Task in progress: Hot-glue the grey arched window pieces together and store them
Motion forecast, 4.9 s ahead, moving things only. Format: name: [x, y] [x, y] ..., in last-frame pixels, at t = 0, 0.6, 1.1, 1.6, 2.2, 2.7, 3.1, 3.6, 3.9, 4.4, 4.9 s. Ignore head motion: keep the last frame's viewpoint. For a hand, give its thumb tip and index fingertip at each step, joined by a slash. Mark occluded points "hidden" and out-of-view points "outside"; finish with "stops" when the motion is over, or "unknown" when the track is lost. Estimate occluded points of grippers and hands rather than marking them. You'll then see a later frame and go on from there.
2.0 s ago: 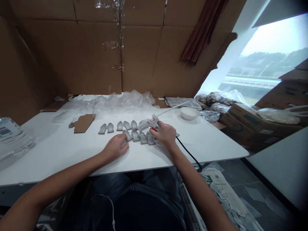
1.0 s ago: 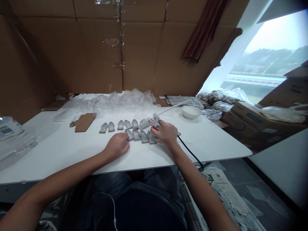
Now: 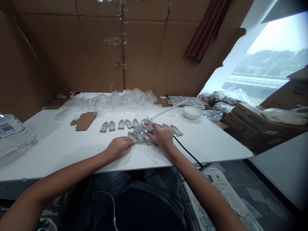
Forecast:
hot glue gun: [145, 126] [144, 126] [146, 126] [148, 126] [148, 128] [148, 128] [148, 128] [148, 128] [149, 127] [150, 126] [153, 121]
left hand: [131, 145]/[135, 144] [131, 144]/[135, 144] [131, 145]/[135, 144] [131, 144]/[130, 143] [132, 144]/[127, 141] [132, 144]/[127, 142] [132, 144]/[127, 141] [132, 144]/[127, 142] [132, 144]/[127, 142] [132, 143]/[127, 141] [124, 127]/[120, 126]
right hand: [148, 131]/[154, 127] [149, 131]/[154, 128] [149, 130]/[155, 126] [152, 130]/[157, 127] [152, 132]/[158, 130] [152, 132]/[158, 130] [153, 132]/[157, 129] [153, 132]/[158, 130] [153, 132]/[159, 130] [153, 130]/[160, 129] [156, 126]/[162, 125]

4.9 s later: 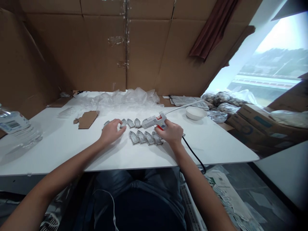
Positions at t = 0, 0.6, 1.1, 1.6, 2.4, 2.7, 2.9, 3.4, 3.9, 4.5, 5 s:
hot glue gun: [155, 121] [155, 121] [155, 120] [155, 121] [155, 121] [155, 121] [155, 121] [151, 123] [144, 129] [143, 130] [143, 131]
grey arched window piece: [106, 124] [107, 125] [107, 122] [110, 120] [114, 122] [114, 124] [114, 124] [124, 135] [125, 139] stops
left hand: [125, 126]/[122, 125] [110, 125]/[105, 124] [111, 122]/[106, 122] [110, 117]/[111, 119] [114, 123]/[114, 124] [116, 121]/[115, 126] [116, 123]/[115, 125] [124, 134]/[127, 129] [125, 139]/[128, 134] stops
right hand: [157, 126]/[163, 125] [157, 126]/[164, 126] [157, 126]/[164, 126] [157, 127]/[164, 126] [157, 126]/[164, 126] [158, 127]/[164, 127] [158, 127]/[164, 126] [153, 128]/[159, 127] [148, 133]/[154, 131] stops

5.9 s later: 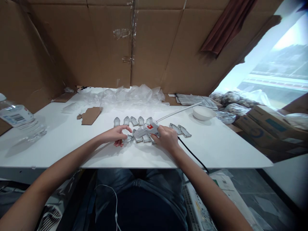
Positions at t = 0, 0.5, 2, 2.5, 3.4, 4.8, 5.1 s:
hot glue gun: [147, 130] [147, 129] [148, 128] [148, 129] [155, 123] [153, 127] [153, 127]
grey arched window piece: [128, 139] [128, 139] [128, 138] [127, 138] [129, 134] [133, 134] [133, 134]
left hand: [126, 138]/[131, 134] [126, 138]/[131, 134] [127, 138]/[131, 134] [127, 138]/[131, 133] [130, 132]/[133, 128] [131, 132]/[136, 128] [131, 132]/[136, 128]
right hand: [152, 132]/[157, 131] [152, 131]/[158, 132] [153, 131]/[159, 131] [153, 132]/[159, 131] [157, 128]/[164, 129] [155, 131]/[165, 134] [155, 132]/[164, 134]

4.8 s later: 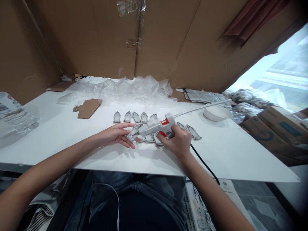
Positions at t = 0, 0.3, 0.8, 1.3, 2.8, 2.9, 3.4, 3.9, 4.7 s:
hot glue gun: [159, 126] [158, 126] [157, 127] [157, 127] [159, 125] [160, 125] [159, 125] [161, 124] [165, 121]
grey arched window piece: [135, 132] [134, 133] [135, 133] [135, 133] [123, 128] [123, 128] [121, 129] stops
grey arched window piece: [117, 117] [117, 117] [117, 117] [117, 117] [117, 117] [117, 117] [116, 116] [119, 117] [128, 129]
left hand: [132, 131]/[137, 126] [132, 131]/[138, 126] [132, 132]/[138, 126] [133, 132]/[138, 127] [120, 126]/[126, 119] [120, 125]/[125, 119] [118, 120]/[119, 111] [122, 123]/[121, 106] [129, 136]/[133, 126]

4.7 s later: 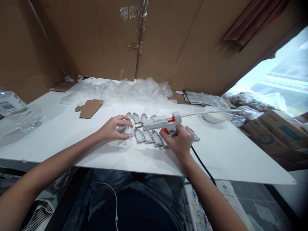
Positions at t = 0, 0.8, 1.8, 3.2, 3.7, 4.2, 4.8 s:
hot glue gun: [164, 122] [164, 122] [157, 127] [159, 125] [154, 128] stops
grey arched window piece: [128, 129] [129, 128] [133, 135] [131, 131] stops
left hand: [129, 136]/[133, 126] [130, 136]/[131, 126] [132, 145]/[134, 118] [131, 142]/[133, 116] [130, 141]/[135, 119] stops
right hand: [164, 129]/[176, 136] [164, 128]/[175, 135] [160, 130]/[169, 135] [161, 130]/[170, 134] [158, 133]/[168, 137] stops

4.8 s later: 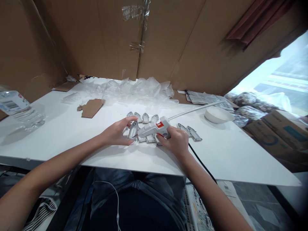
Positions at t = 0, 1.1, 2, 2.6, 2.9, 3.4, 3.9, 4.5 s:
hot glue gun: [155, 128] [159, 126] [161, 123] [162, 121] [161, 121] [162, 121] [162, 122] [167, 119]
grey arched window piece: [133, 130] [129, 123] [115, 118] [116, 121] [116, 121] [116, 121] [116, 121] hidden
grey arched window piece: [130, 114] [130, 114] [130, 114] [133, 118] [135, 118] [135, 119] [136, 118] [140, 120]
left hand: [131, 141]/[137, 120] [130, 133]/[130, 110] [120, 120]/[118, 106] [134, 116]/[127, 116] [132, 116]/[127, 113] [131, 114]/[128, 111] [135, 119]/[129, 112] [128, 123]/[131, 116]
right hand: [160, 133]/[169, 136] [161, 129]/[171, 134] [164, 128]/[172, 130] [165, 127]/[173, 129] [164, 127]/[172, 129] [164, 128]/[172, 128] [164, 127]/[172, 128] [168, 126]/[176, 127]

